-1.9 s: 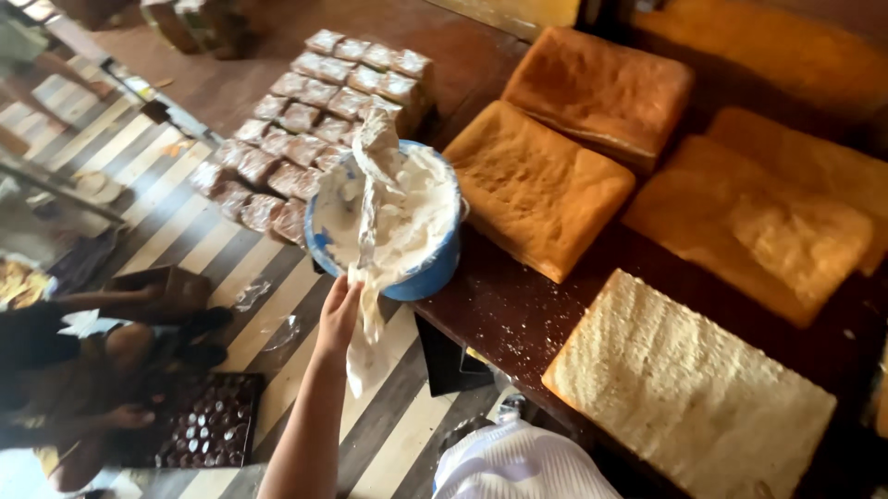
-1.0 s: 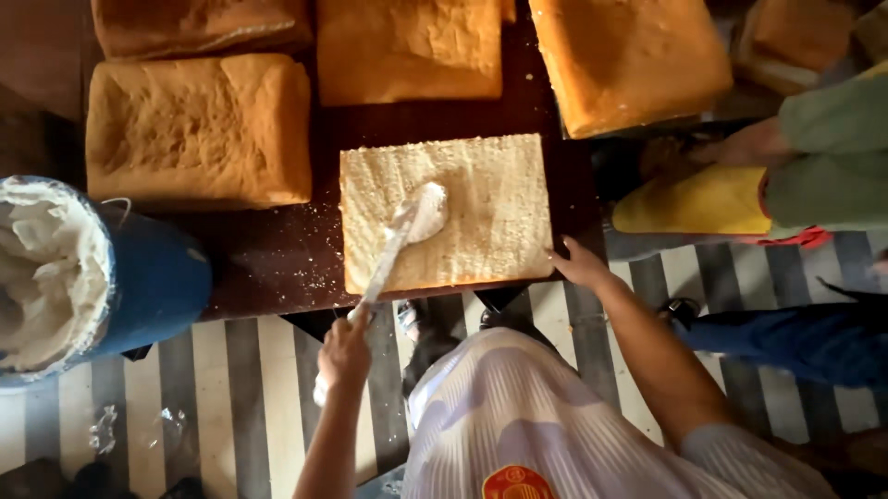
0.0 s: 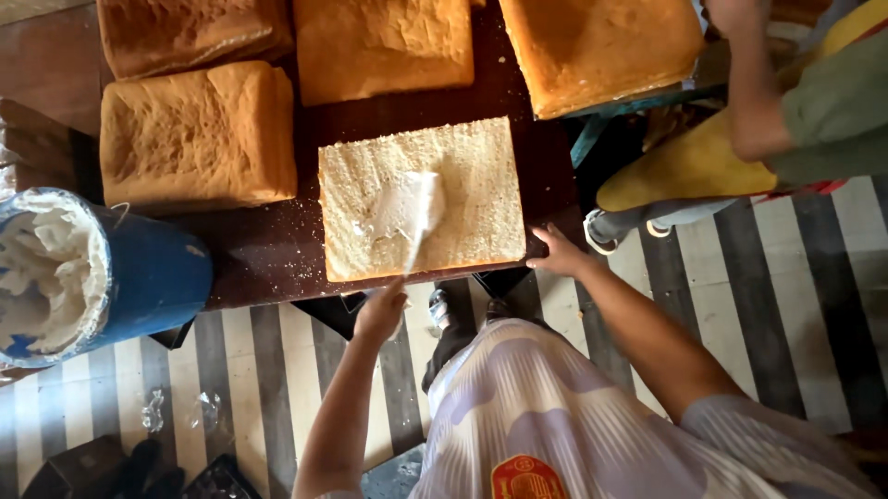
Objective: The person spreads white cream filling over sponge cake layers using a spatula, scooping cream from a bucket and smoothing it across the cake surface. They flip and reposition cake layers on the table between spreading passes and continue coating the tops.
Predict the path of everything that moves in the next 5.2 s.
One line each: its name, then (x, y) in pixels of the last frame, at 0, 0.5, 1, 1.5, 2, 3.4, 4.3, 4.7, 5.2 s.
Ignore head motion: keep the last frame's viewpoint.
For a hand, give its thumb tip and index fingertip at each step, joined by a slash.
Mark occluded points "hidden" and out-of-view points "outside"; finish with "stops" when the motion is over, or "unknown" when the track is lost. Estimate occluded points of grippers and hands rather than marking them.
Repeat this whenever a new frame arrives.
long metal spatula: (411, 259) (468, 277) (388, 253) (400, 225) (477, 226) (455, 221) (450, 229) (466, 257) (431, 255)
left hand: (406, 294)/(403, 276) (457, 314)/(455, 291) (386, 288)/(384, 265) (410, 253)/(403, 240) (475, 257)/(470, 239) (458, 247)/(454, 233) (442, 254)/(440, 234) (441, 289)/(448, 268) (411, 290)/(417, 269)
right hand: (527, 262)/(534, 226) (530, 266)/(533, 233) (529, 268)/(533, 238) (530, 269)/(534, 239) (530, 270)/(535, 239) (534, 267)/(535, 237) (531, 267)/(532, 238) (532, 263)/(535, 236) (551, 259)/(551, 243)

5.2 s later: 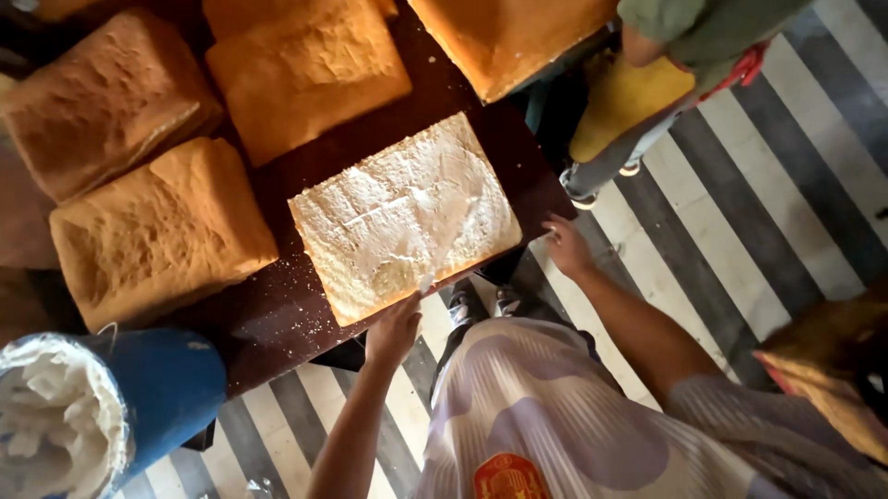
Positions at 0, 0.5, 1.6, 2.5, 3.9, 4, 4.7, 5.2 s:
long metal spatula: (430, 274) (428, 287) (455, 296) (471, 213) (442, 234) (457, 232) (467, 265) (336, 316)
left hand: (421, 315)/(421, 292) (410, 325)/(418, 301) (451, 348)/(448, 324) (483, 236)/(473, 221) (443, 256)/(434, 241) (458, 257)/(450, 241) (467, 295)/(460, 279) (344, 360)/(333, 329)
right hand: (545, 240)/(540, 225) (571, 335)/(577, 323) (614, 312)/(616, 297) (668, 323)/(670, 310) (686, 307)/(677, 297) (677, 304)/(670, 293) (607, 300)/(606, 284) (597, 291)/(597, 279)

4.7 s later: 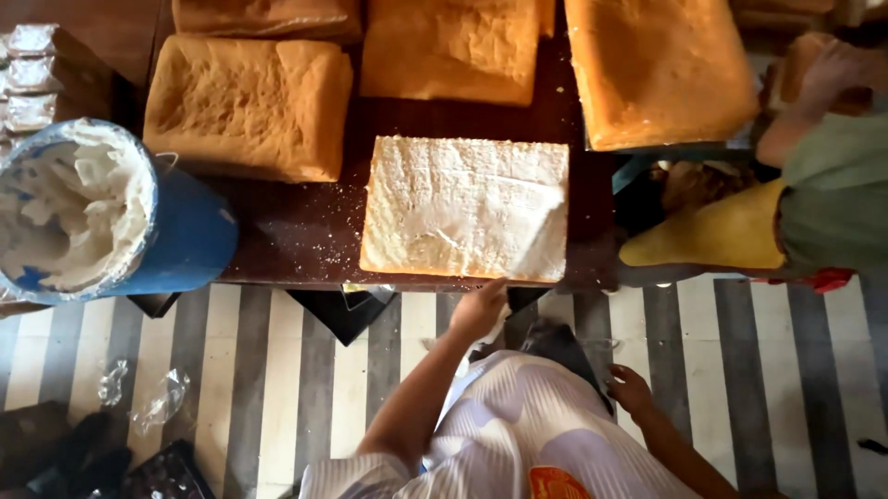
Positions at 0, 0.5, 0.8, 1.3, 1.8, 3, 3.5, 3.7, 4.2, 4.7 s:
long metal spatula: (512, 270) (373, 248) (331, 260) (349, 203) (368, 241) (335, 304) (342, 271) (337, 267) (333, 233) (429, 299)
left hand: (497, 296)/(497, 280) (357, 290)/(363, 257) (325, 305)/(331, 266) (335, 250)/(344, 211) (366, 269)/(362, 253) (324, 353)/(331, 323) (331, 322)/(336, 287) (326, 308)/(333, 277) (323, 273)/(333, 246) (411, 341)/(413, 322)
right hand: (605, 378)/(610, 364) (600, 364)/(604, 354) (595, 363)/(600, 353) (596, 350)/(602, 339) (599, 375)/(604, 365) (583, 348)/(583, 337) (585, 354)/(587, 344) (586, 358)/(589, 346) stops

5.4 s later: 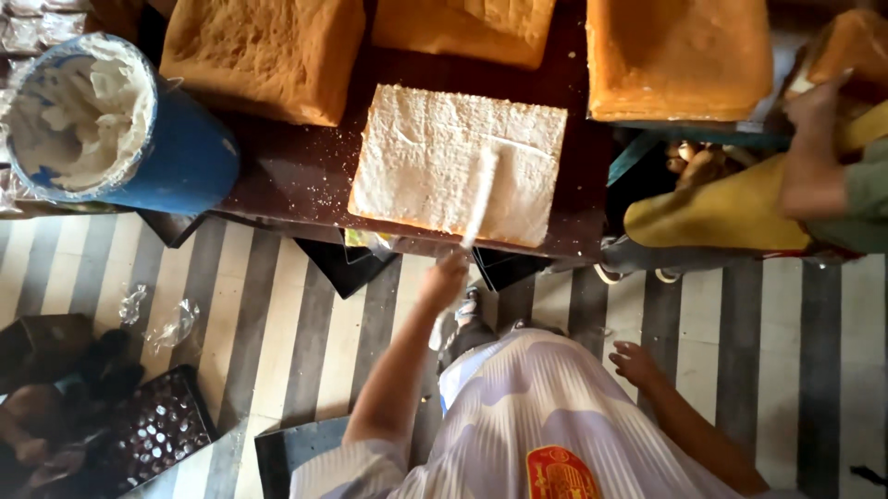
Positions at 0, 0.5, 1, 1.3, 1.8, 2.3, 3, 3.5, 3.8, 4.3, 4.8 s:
long metal spatula: (469, 236) (442, 282) (380, 273) (438, 264) (397, 241) (508, 246) (449, 177) (458, 181) (356, 168) (533, 206) (519, 250)
left hand: (464, 267)/(462, 249) (445, 317)/(441, 297) (380, 311)/(378, 294) (436, 298)/(435, 279) (413, 270)/(408, 257) (483, 277)/(486, 257) (438, 217)/(435, 196) (436, 209)/(445, 183) (357, 204)/(358, 185) (516, 233)/(519, 214) (494, 286)/(502, 264)
right hand: (609, 352)/(613, 341) (640, 364)/(642, 352) (638, 358)/(639, 345) (644, 375)/(643, 371) (643, 373)/(638, 363) (623, 353)/(626, 344) (575, 313)/(582, 305) (576, 308)/(582, 298) (590, 311)/(596, 303) (620, 344)/(625, 334) (639, 344)/(642, 333)

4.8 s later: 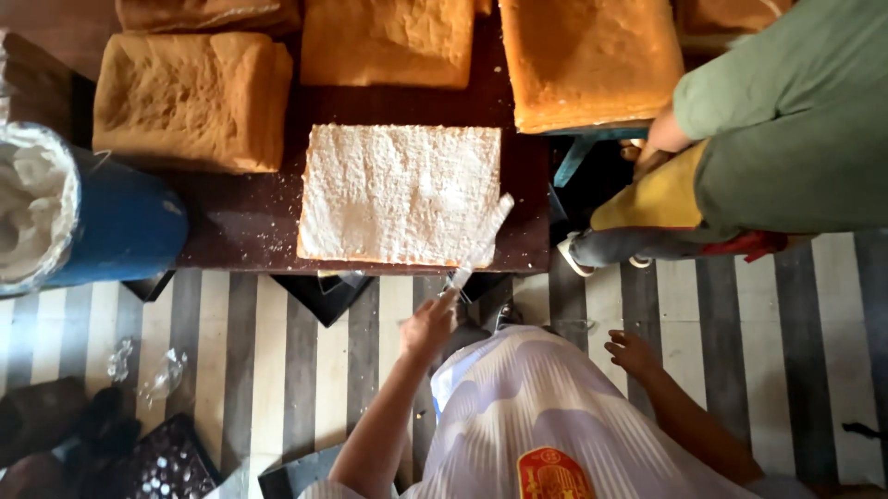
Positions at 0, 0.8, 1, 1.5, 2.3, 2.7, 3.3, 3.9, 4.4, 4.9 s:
long metal spatula: (463, 270) (318, 267) (254, 248) (246, 190) (33, 265) (44, 247) stops
golden sponge cake top layer: (387, 36) (387, 36) (387, 36) (387, 36) (387, 36) (387, 36) (391, 22) (383, 138) (402, 180) (415, 190)
left hand: (443, 310)/(448, 287) (296, 314)/(304, 286) (246, 288)/(249, 262) (215, 214)/(221, 191) (33, 267)/(16, 265) (270, 106)/(271, 97) (323, 39)/(323, 39) (282, 136)/(287, 134) (304, 207)/(303, 204) (319, 229)/(314, 222)
right hand: (604, 343)/(608, 331) (574, 315)/(577, 305) (560, 303)/(565, 294) (541, 313)/(546, 309) (495, 133)/(504, 123) (477, 97)/(493, 90) (465, 48)/(478, 52) (486, 164)/(489, 161) (493, 227)/(503, 219) (503, 235)/(514, 228)

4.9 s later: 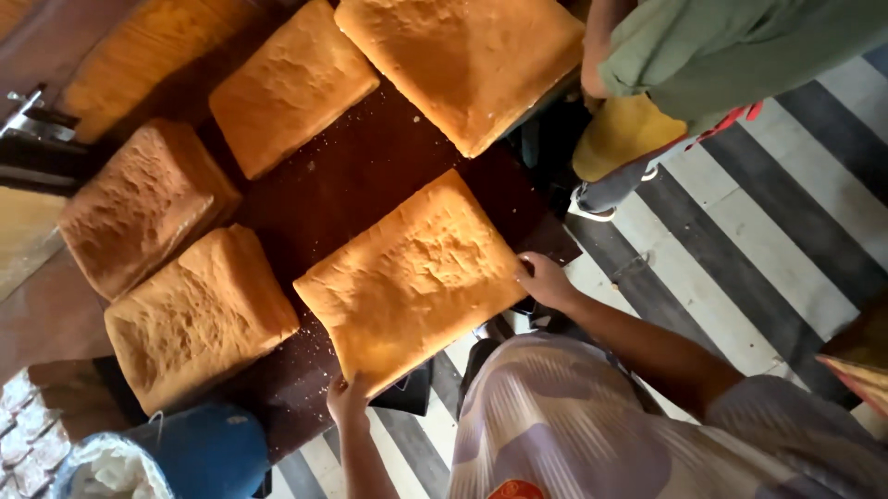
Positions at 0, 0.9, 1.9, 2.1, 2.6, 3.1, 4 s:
golden sponge cake top layer: (413, 281) (398, 285) (385, 290) (377, 288) (379, 291) (390, 285) (393, 285)
left hand: (359, 370)/(350, 366) (299, 294)/(288, 293) (308, 296)/(296, 291) (319, 313)/(302, 303) (303, 309)/(291, 297) (307, 286)/(298, 282) (314, 272)/(310, 276)
right hand: (513, 273)/(518, 258) (398, 224)/(384, 200) (389, 240)/(381, 216) (384, 241)/(388, 226) (376, 245)/(376, 220) (349, 262)/(342, 239) (382, 225)/(376, 215)

